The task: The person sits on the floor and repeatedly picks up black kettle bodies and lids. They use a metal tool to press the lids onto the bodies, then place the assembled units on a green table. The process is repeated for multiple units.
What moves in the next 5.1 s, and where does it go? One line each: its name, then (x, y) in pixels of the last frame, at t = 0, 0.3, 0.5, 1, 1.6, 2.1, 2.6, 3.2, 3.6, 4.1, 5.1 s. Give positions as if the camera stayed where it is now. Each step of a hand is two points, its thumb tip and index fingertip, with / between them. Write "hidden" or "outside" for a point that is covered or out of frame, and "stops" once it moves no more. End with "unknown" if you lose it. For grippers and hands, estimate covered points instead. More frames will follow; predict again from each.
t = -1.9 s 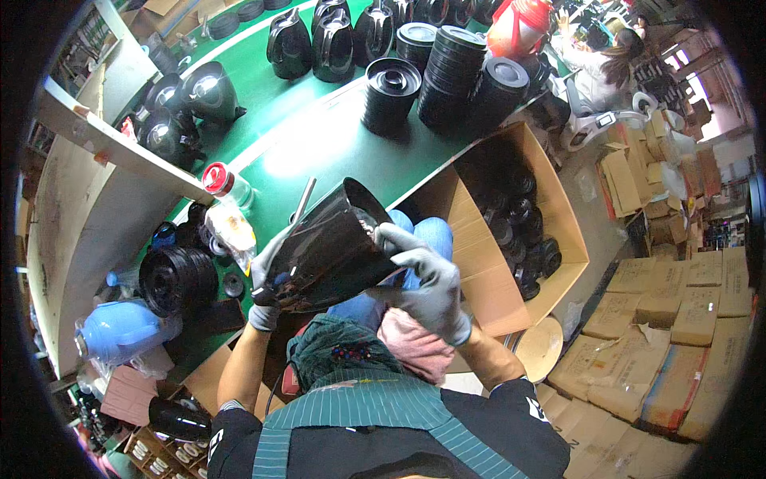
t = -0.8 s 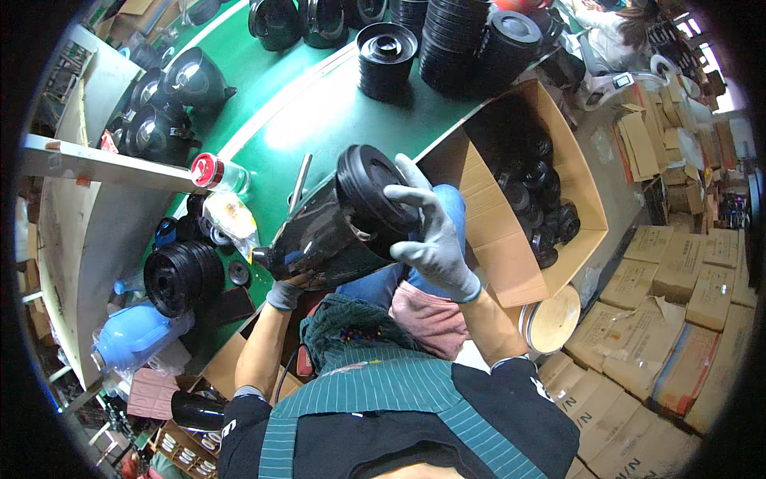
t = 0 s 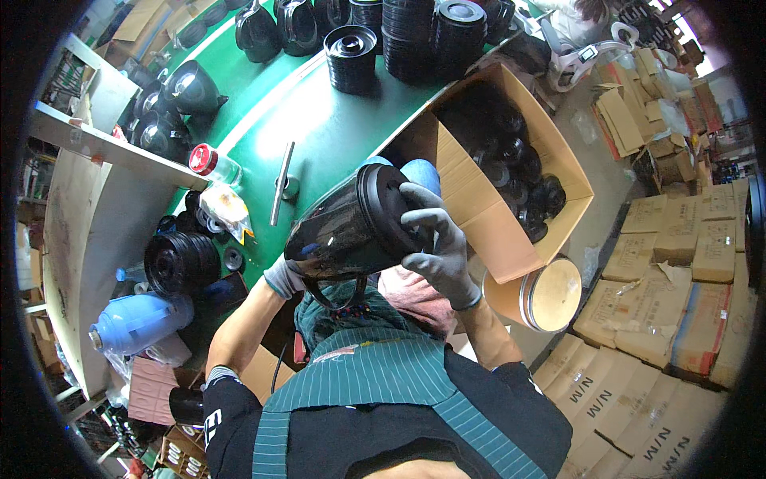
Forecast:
black kettle body: (337, 234) (345, 229) (348, 215) (348, 232) (336, 228) (359, 223) (361, 227) (347, 234) (354, 234) (356, 243) (393, 263)
round black lid: (390, 212) (401, 223) (411, 204) (458, 248) (467, 233) (454, 215) (442, 215) (404, 217) (412, 219) (416, 236) (402, 223)
metal T-handle tool: (284, 184) (284, 184) (284, 184) (284, 184) (284, 184) (284, 184) (284, 184) (284, 184) (284, 184) (284, 184) (383, 182)
left hand: (339, 250)/(351, 217) (330, 242)/(340, 210) (315, 234)/(321, 206) (333, 253)/(341, 217) (299, 244)/(301, 214) (314, 215)/(316, 193) (309, 217)/(315, 194) (309, 222)/(312, 200) (313, 226)/(317, 199) (324, 226)/(326, 200) (360, 194)/(368, 170)
right hand: (400, 271)/(403, 210) (416, 275)/(424, 179) (470, 213)/(451, 168) (425, 285)/(422, 205) (450, 273)/(434, 187) (447, 202)/(434, 163) (443, 186)/(409, 176) (430, 230)/(421, 173) (430, 213)/(418, 182) (432, 289)/(433, 182) (465, 196)/(431, 173)

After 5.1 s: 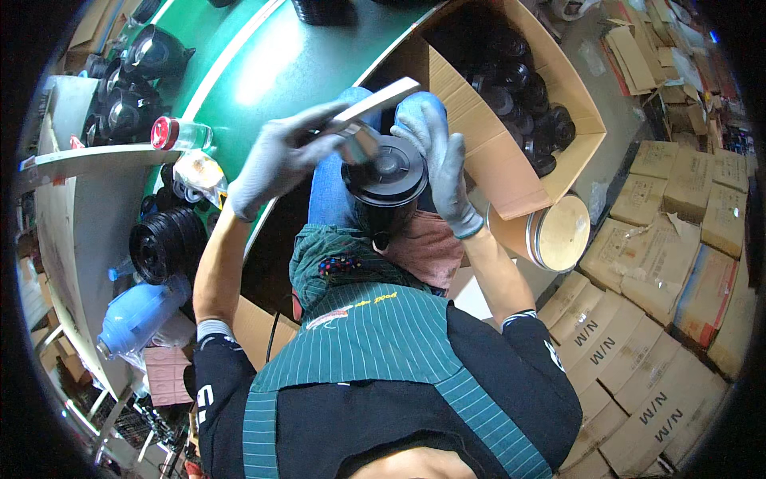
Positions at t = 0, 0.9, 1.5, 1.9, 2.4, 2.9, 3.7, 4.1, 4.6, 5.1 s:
black kettle body: (383, 210) (374, 214) (374, 214) (374, 214) (378, 231) (375, 124) outside stops
black kettle body: (158, 54) (158, 54) (158, 54) (158, 54) (158, 54) (158, 54) (158, 54) (164, 49) (242, 116) (300, 163)
round black lid: (385, 170) (385, 202) (365, 188) (360, 178) (380, 193) (433, 80) hidden hidden hidden hidden
metal T-handle tool: (361, 120) (384, 183) (389, 182) (384, 166) (257, 122) stops
left hand: (334, 138)/(342, 108) (363, 162)/(346, 116) (477, 149)/(497, 144) (469, 121)/(445, 143) (258, 137)/(270, 145) (314, 210)/(278, 177) outside (167, 55)/(161, 40) (203, 160)/(205, 134) (264, 204)/(242, 169)
right hand: (462, 133)/(421, 105) (437, 143)/(409, 137) (329, 280)/(339, 263) (326, 278)/(312, 248) (388, 234)/(412, 164) (463, 115)/(437, 92) (373, 111)/(343, 120) (363, 109)/(337, 119) (297, 136)/(254, 100) (344, 174)/(355, 145)

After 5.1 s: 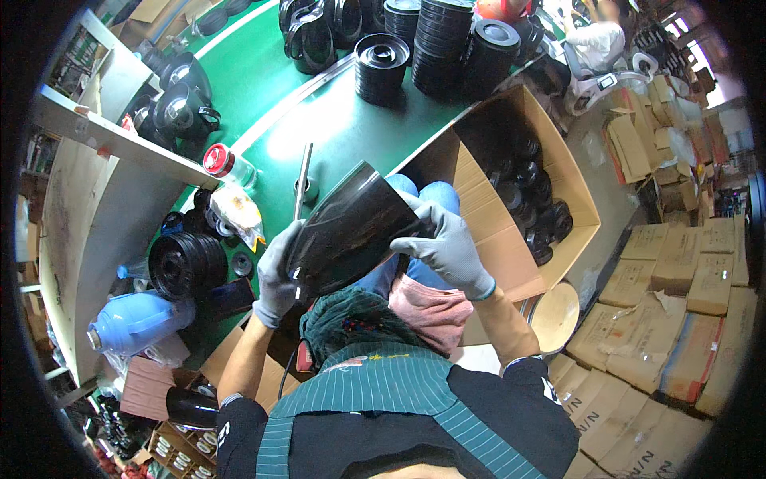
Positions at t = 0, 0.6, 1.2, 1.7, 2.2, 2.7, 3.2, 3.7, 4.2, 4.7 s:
black kettle body: (351, 230) (312, 227) (324, 233) (344, 243) (354, 240) (338, 243) (351, 236) (351, 252) (345, 284) (356, 267)
round black lid: (382, 51) (381, 52) (362, 164) (402, 228) (432, 236) (412, 240) (418, 224) (419, 253) (411, 310) (434, 276)
left hand: (307, 258)/(296, 221) (297, 238)/(311, 233) (313, 249)/(328, 247) (334, 257)/(350, 255) (308, 232)/(312, 212) (300, 234)/(305, 216) (305, 233)/(299, 209) (318, 246)/(322, 227) (358, 319)/(379, 260) (336, 276)/(349, 241)
right hand: (394, 248)/(405, 226) (400, 61)/(408, 81) (378, 208)/(375, 160) (404, 287)/(403, 243) (411, 256)/(424, 193) (435, 290)/(440, 190) (436, 233)/(418, 170) (424, 277)/(417, 208) (387, 362)/(368, 309) (436, 301)/(409, 218)

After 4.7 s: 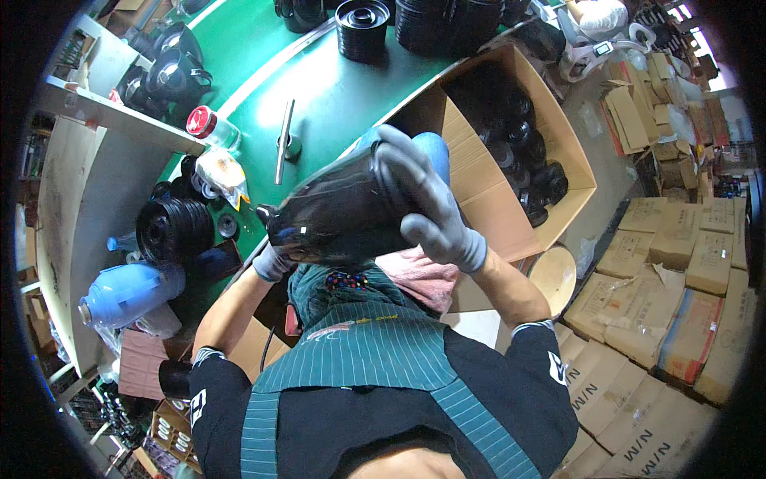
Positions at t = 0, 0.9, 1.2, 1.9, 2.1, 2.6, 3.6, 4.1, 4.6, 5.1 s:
black kettle body: (335, 213) (346, 199) (341, 206) (349, 221) (338, 210) (348, 212) (455, 222) (410, 233) (386, 258) (386, 258)
round black lid: (399, 192) (415, 184) (413, 189) (425, 219) (419, 208) (425, 212) (419, 206) (418, 204) (382, 216) (403, 223)
metal T-handle tool: (286, 143) (286, 143) (286, 143) (286, 143) (286, 143) (286, 143) (286, 143) (287, 138) (379, 190) (392, 197)
left hand: (316, 225)/(330, 191) (298, 191)/(297, 162) (317, 209)/(317, 177) (302, 207)/(308, 176) (297, 190)/(303, 173) (307, 204)/(314, 184) (391, 234)/(420, 171) (304, 155)/(277, 133) (357, 197)/(372, 172) (399, 210)/(380, 161)
right hand: (410, 231)/(380, 147) (415, 177)/(411, 138) (408, 196)/(407, 150) (421, 184)/(390, 200) (390, 275)/(417, 173) (424, 265)/(437, 161) (489, 200)/(470, 178) (418, 226)/(411, 178) (461, 154)/(414, 144) (425, 149)/(401, 142)

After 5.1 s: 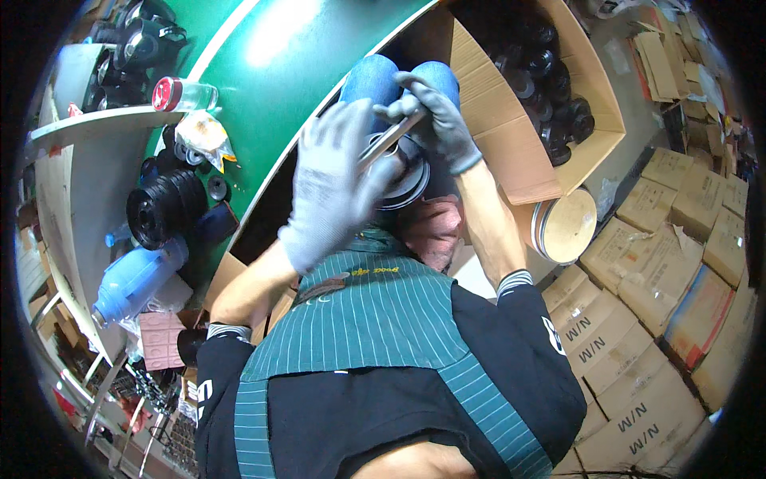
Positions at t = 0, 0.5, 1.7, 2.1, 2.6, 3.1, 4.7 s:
black kettle body: (389, 210) (389, 210) (389, 210) (389, 210) (389, 210) (389, 210) (305, 42)
round black lid: (397, 176) (373, 194) hidden (389, 166) (382, 190) (376, 196) hidden
metal T-handle tool: (385, 144) (372, 163) hidden (369, 123) (377, 156) (386, 177) hidden
left hand: (389, 164)/(363, 106) (387, 89)/(420, 82) (386, 154)/(363, 157) (391, 166)/(351, 169) (363, 157)/(342, 163) (388, 109)/(370, 120) (285, 91)/(254, 58)
right hand: (424, 84)/(394, 77) (420, 267)/(423, 258) (431, 45)/(364, 48) (387, 65)/(348, 81) (435, 89)/(443, 120) (437, 212)/(444, 235) (412, 101)/(394, 81)

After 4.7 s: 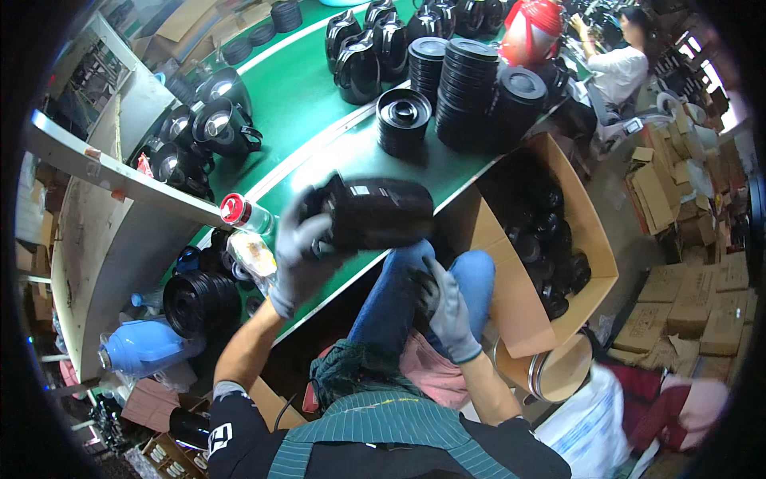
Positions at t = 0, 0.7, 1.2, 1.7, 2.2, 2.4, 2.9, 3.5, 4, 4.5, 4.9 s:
black kettle body: (369, 216) hidden hidden (318, 76) stops
black kettle body: (224, 92) (224, 92) (224, 92) (224, 92) (229, 86) (231, 86) (245, 61) (366, 367) (388, 339) (340, 288) (321, 279)
pink cloth: (433, 371) (433, 373) (453, 363) (452, 346) (449, 340) (448, 341) (447, 339) (455, 341) stops
right hand: (448, 286)/(433, 262) (435, 394)/(480, 364) (469, 383)/(489, 354) (478, 338)/(509, 313) (479, 321)/(493, 303) (479, 321)/(493, 305) (472, 314)/(487, 298) (410, 342)/(395, 312) (434, 325)/(448, 297) (405, 220)/(405, 240) (426, 109)/(435, 126)

